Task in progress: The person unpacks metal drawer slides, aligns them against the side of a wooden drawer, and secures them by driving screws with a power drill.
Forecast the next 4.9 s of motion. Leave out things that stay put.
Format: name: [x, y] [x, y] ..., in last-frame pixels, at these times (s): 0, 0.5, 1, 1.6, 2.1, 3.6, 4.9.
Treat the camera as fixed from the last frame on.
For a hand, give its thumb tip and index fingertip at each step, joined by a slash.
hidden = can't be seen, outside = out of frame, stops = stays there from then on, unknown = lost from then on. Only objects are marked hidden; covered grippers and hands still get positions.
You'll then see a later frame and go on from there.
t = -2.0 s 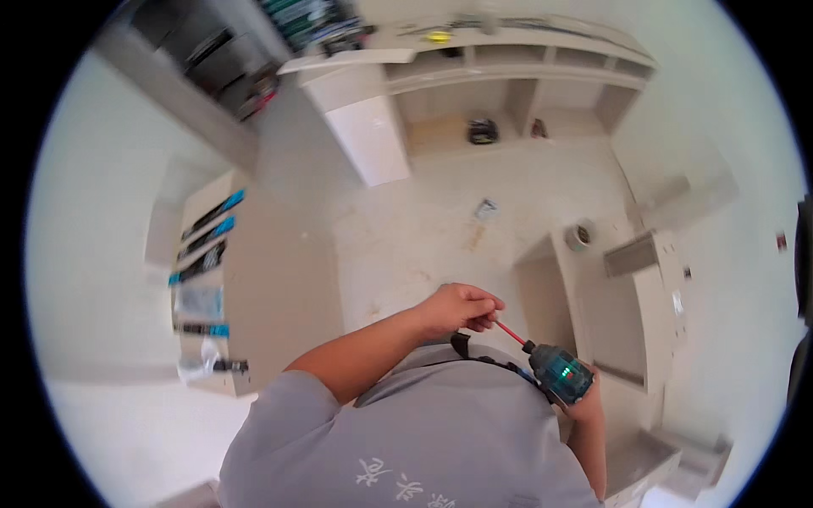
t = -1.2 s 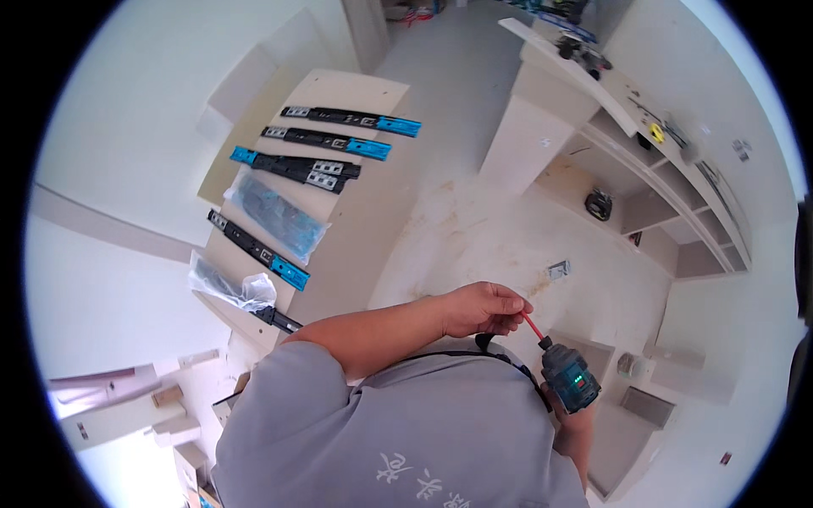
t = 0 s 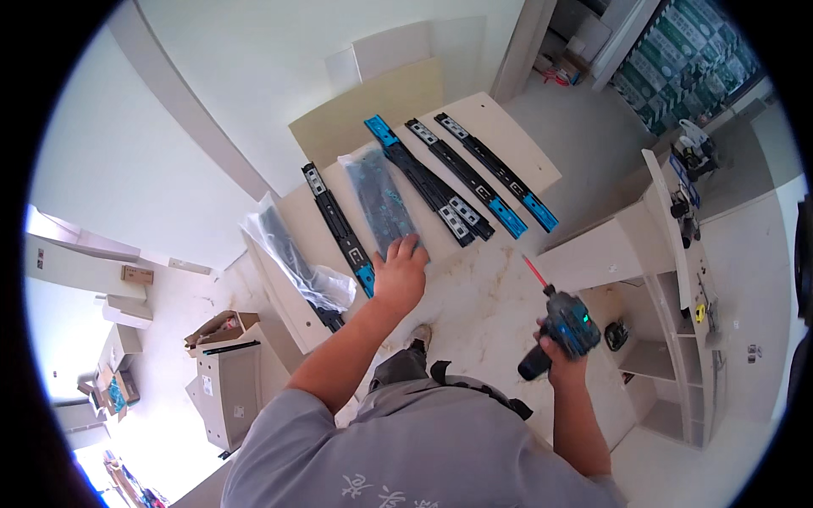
cordless drill with red bit: [568, 326] [486, 231] [379, 231] [387, 217] stops
clear plastic slide bag: [380, 201] [351, 209] [298, 256] [401, 225] [541, 376] outside outside
left hand: [416, 274]/[419, 257] [336, 258]/[332, 234] [282, 309]/[285, 312] [420, 369]/[441, 354] [540, 304]/[546, 294] outside outside
right hand: [542, 339]/[557, 311] [473, 277]/[471, 243] [405, 251]/[395, 214] [395, 247]/[393, 225] [551, 392]/[550, 370] outside outside

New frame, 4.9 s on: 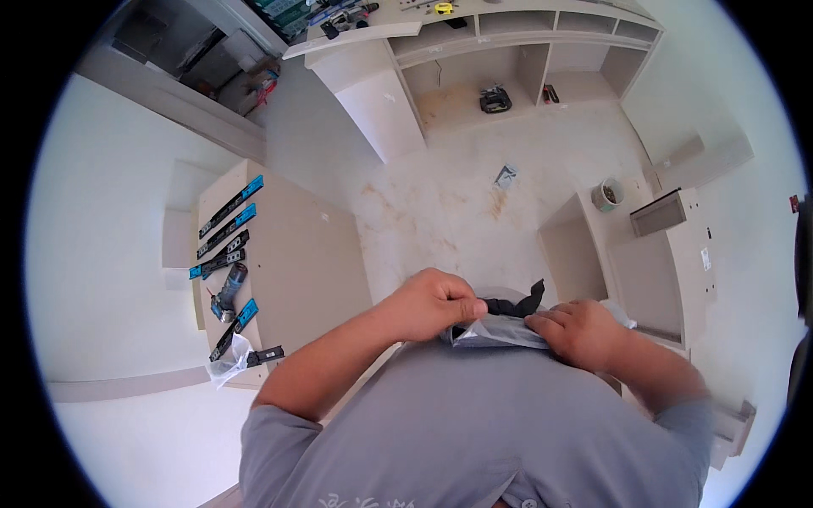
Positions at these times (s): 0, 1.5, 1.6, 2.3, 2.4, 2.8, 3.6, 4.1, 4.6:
clear plastic slide bag: [500, 331] [519, 298] [519, 299] [516, 302] [515, 305] [512, 316] [514, 313] [519, 296] [512, 278]
black and blue drawer slide: hidden hidden hidden [476, 273] [476, 276] [465, 293] [478, 290] [484, 262] [475, 245]
left hand: [482, 309]/[472, 318] [475, 306]/[478, 283] [476, 307]/[479, 285] [483, 293]/[473, 267] [480, 294]/[471, 270] [473, 310]/[460, 286] [477, 299]/[477, 278] [477, 279]/[473, 269] [462, 262]/[466, 241]
right hand: [548, 340]/[533, 322] [542, 325]/[537, 304] [543, 326]/[536, 305] [534, 332]/[532, 305] [532, 332]/[531, 305] [536, 341]/[533, 313] [533, 340]/[535, 313] [525, 325]/[535, 298] [521, 310]/[536, 287]

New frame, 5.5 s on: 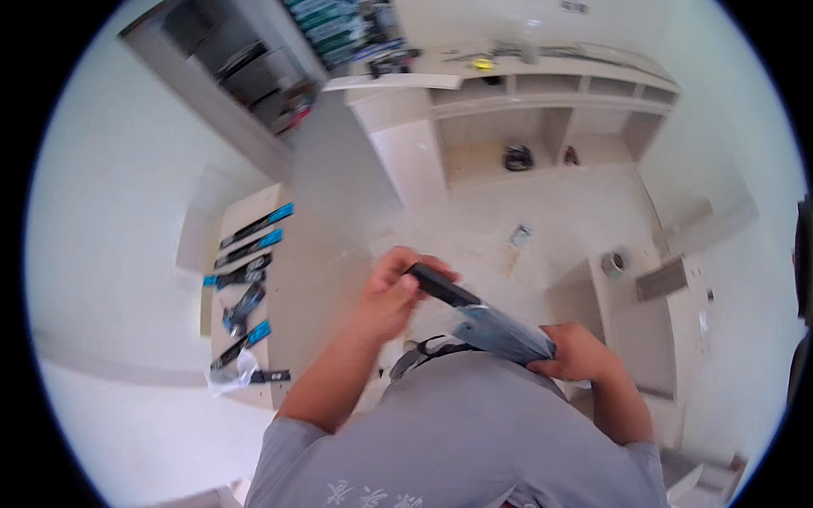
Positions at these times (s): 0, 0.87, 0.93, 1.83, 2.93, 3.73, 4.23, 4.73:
clear plastic slide bag: [503, 335] [396, 302] [393, 303] [336, 295] [493, 308] [482, 355] [496, 357] [501, 354]
black and blue drawer slide: [462, 300] [255, 364] [258, 363] [238, 351] stops
black and blue drawer slide: hidden [392, 308] [389, 308] [335, 303] [499, 306] [485, 355] [492, 354] [495, 346]
left hand: [413, 285]/[424, 265] [215, 355]/[223, 354] [218, 356]/[226, 356] [295, 289]/[308, 295] [449, 289]/[453, 303] [460, 320]/[460, 316] [469, 357]/[474, 339] [469, 349]/[464, 344]
right hand: [533, 368]/[535, 345] [408, 324]/[411, 308] [403, 324]/[407, 308] [359, 331]/[358, 311] [515, 352]/[519, 338] [520, 375]/[523, 354] stops

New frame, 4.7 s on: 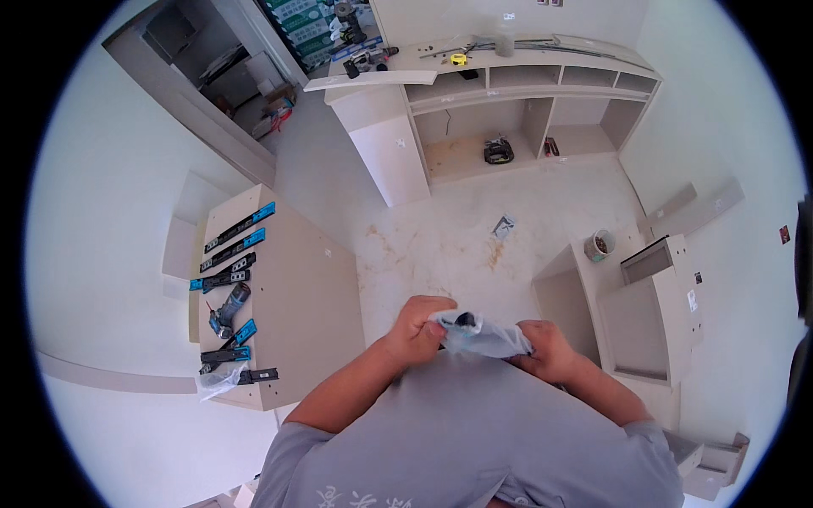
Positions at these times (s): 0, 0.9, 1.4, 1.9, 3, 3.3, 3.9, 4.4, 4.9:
clear plastic slide bag: [484, 338] [503, 320] [535, 316] hidden hidden hidden hidden hidden hidden
black and blue drawer slide: [478, 330] [483, 304] [331, 254] [343, 281] [294, 328] [244, 329] [255, 301] [241, 253] [240, 246]
narrow black inner slide rail: hidden hidden hidden hidden [385, 250] [310, 284] [378, 279] [462, 319] [441, 296]
left hand: [449, 331]/[446, 329] [474, 304]/[476, 285] [237, 245]/[261, 230] [293, 246]/[314, 242] [266, 337]/[260, 321] [226, 330]/[221, 319] [241, 306]/[236, 292] [233, 260]/[232, 251] [224, 261]/[220, 250]
right hand: [507, 363]/[508, 341] [509, 344]/[511, 329] [552, 353]/[556, 345] [486, 289]/[490, 281] [412, 219]/[408, 213] [336, 275]/[320, 244] [381, 279]/[378, 275] [470, 322]/[471, 323] [443, 314]/[452, 302]

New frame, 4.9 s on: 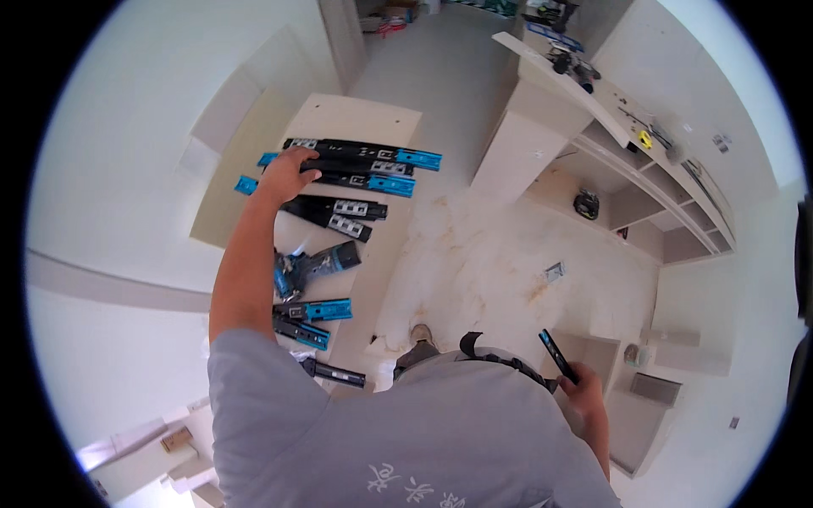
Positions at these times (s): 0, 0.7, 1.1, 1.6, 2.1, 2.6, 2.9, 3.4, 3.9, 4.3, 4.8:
cordless drill with red bit: [302, 269] [302, 269] [295, 273] [477, 292] [584, 427] [555, 459] [576, 460] [577, 453] [589, 463] [607, 452] [611, 452]
narrow black inner slide rail: [561, 361] [328, 308] [280, 370] [350, 267] [611, 314] [647, 357] [643, 382] [646, 399] [638, 397] stops
left hand: [314, 178]/[313, 159] [366, 349]/[351, 316] [294, 403]/[304, 375] [364, 299]/[379, 284] [604, 305]/[600, 306] [647, 358]/[645, 360] [644, 382]/[639, 383] [636, 405]/[641, 407] [629, 405]/[633, 406] [626, 409]/[631, 410] [625, 412]/[630, 415]
right hand: [559, 379]/[566, 369] [335, 331]/[322, 304] [316, 276]/[296, 258] [488, 308]/[503, 261] [573, 421]/[601, 423] [555, 449]/[565, 462] [579, 447]/[585, 459] [582, 438]/[584, 449] [591, 451]/[594, 455] [609, 440]/[615, 443] [612, 440]/[618, 443]

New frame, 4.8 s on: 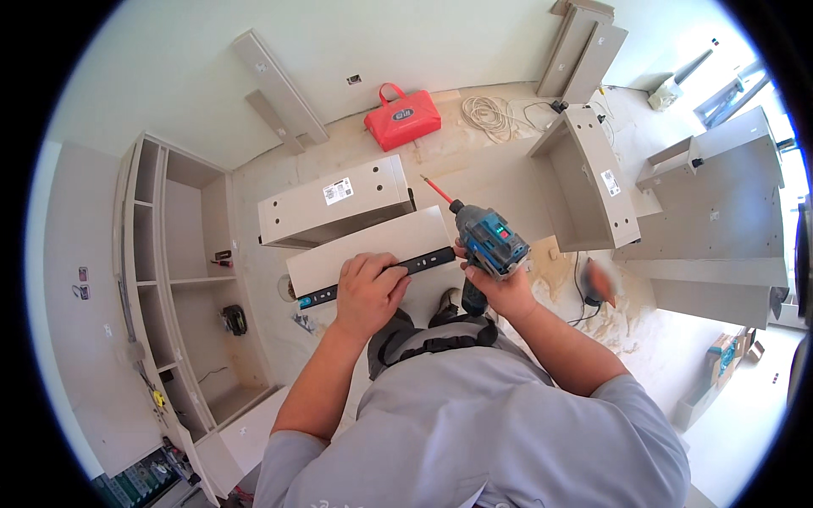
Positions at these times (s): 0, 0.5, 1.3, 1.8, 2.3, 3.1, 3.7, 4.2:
cordless drill with red bit: [489, 243] [488, 242] [489, 246] [488, 246] [485, 243] [523, 259] [512, 262] [487, 260]
left hand: [406, 282]/[404, 273] [420, 276]/[417, 270] stops
right hand: [467, 270]/[468, 241] [465, 269]/[465, 246] [465, 272]/[468, 250] [464, 276]/[467, 259] [462, 275]/[466, 257] [525, 298]/[513, 262] [524, 298]/[512, 269] [511, 289]/[502, 264]

